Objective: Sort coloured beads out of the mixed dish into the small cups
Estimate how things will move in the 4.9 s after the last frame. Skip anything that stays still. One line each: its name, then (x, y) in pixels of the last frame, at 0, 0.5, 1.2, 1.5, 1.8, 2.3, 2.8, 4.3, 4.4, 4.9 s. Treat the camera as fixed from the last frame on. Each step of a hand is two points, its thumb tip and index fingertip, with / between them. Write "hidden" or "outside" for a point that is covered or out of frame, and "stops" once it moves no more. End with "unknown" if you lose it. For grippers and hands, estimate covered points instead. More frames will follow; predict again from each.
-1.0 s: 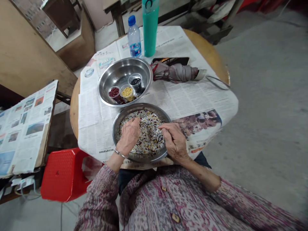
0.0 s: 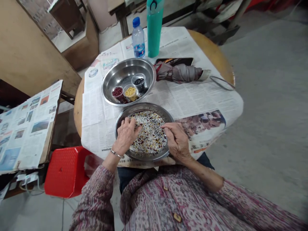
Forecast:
left hand: (139, 127)/(137, 125) (144, 121)/(140, 115) (139, 148)/(135, 129) (137, 140)/(140, 134) (152, 132)/(155, 126) (132, 143)/(135, 142) (131, 144)/(135, 145) (130, 143)/(133, 142) stops
right hand: (166, 130)/(160, 129) (166, 129)/(160, 129) (165, 130)/(160, 129) (166, 130)/(160, 129) (166, 129)/(160, 130) (164, 130)/(159, 130) (153, 148)/(150, 149) (147, 139)/(141, 143) (147, 144)/(142, 145) (144, 128)/(142, 130)

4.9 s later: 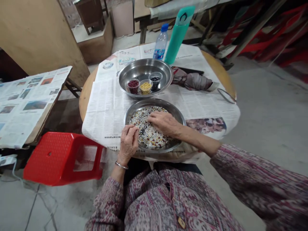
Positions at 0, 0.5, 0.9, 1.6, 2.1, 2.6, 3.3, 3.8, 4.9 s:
right hand: (152, 122)/(148, 124) (149, 132)/(143, 133) (150, 143)/(148, 146) (152, 131)/(147, 133) (149, 125)/(144, 126) (142, 133)/(139, 134) (150, 129)/(146, 130) (149, 143)/(144, 145) (159, 143)/(157, 147)

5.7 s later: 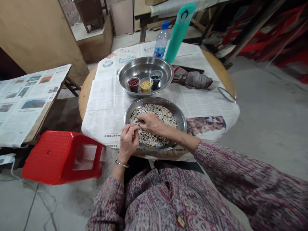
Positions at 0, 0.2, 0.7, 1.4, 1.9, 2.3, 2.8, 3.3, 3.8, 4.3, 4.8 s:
right hand: (140, 124)/(137, 124) (142, 130)/(138, 132) (149, 129)/(146, 131) (146, 130)/(143, 132) (150, 130)/(145, 131) (138, 125)/(137, 127) (145, 112)/(143, 108) (143, 112)/(140, 111) (145, 135)/(146, 136) (157, 141)/(153, 145) (147, 114)/(146, 111)

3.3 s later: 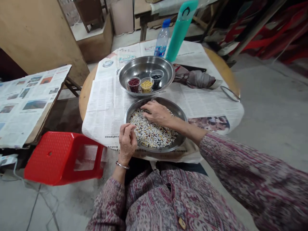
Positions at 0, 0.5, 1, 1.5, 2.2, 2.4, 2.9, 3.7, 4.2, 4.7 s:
right hand: (144, 112)/(141, 111) (146, 135)/(147, 137) (159, 141)/(155, 145) (148, 114)/(147, 111) (158, 134)/(155, 138) (161, 117)/(159, 121) (145, 126)/(142, 127) (164, 135)/(162, 139) (145, 132)/(140, 123) (145, 124)/(142, 112)

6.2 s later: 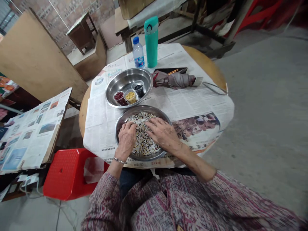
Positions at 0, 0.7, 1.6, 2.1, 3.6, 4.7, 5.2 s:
left hand: (134, 129)/(138, 126) (136, 132)/(138, 126) (154, 141)/(155, 139) (134, 126)/(137, 122) (150, 143)/(153, 144) (136, 121)/(139, 119) (138, 134)/(140, 135)
right hand: (148, 131)/(145, 125) (151, 130)/(146, 131) (154, 128)/(147, 127) (149, 131)/(146, 130) (152, 128)/(148, 129) (154, 126)/(148, 125) (151, 128)/(147, 126)

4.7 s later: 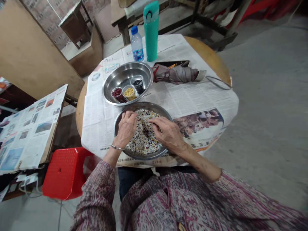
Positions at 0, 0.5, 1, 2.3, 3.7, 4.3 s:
left hand: (135, 119)/(138, 116) (137, 132)/(140, 134) (129, 142)/(132, 140) (124, 144)/(129, 142) stops
right hand: (154, 124)/(147, 123) (151, 126)/(146, 124) (146, 133)/(148, 135) (138, 122)/(135, 121) (136, 139)/(133, 140) (142, 127)/(137, 126)

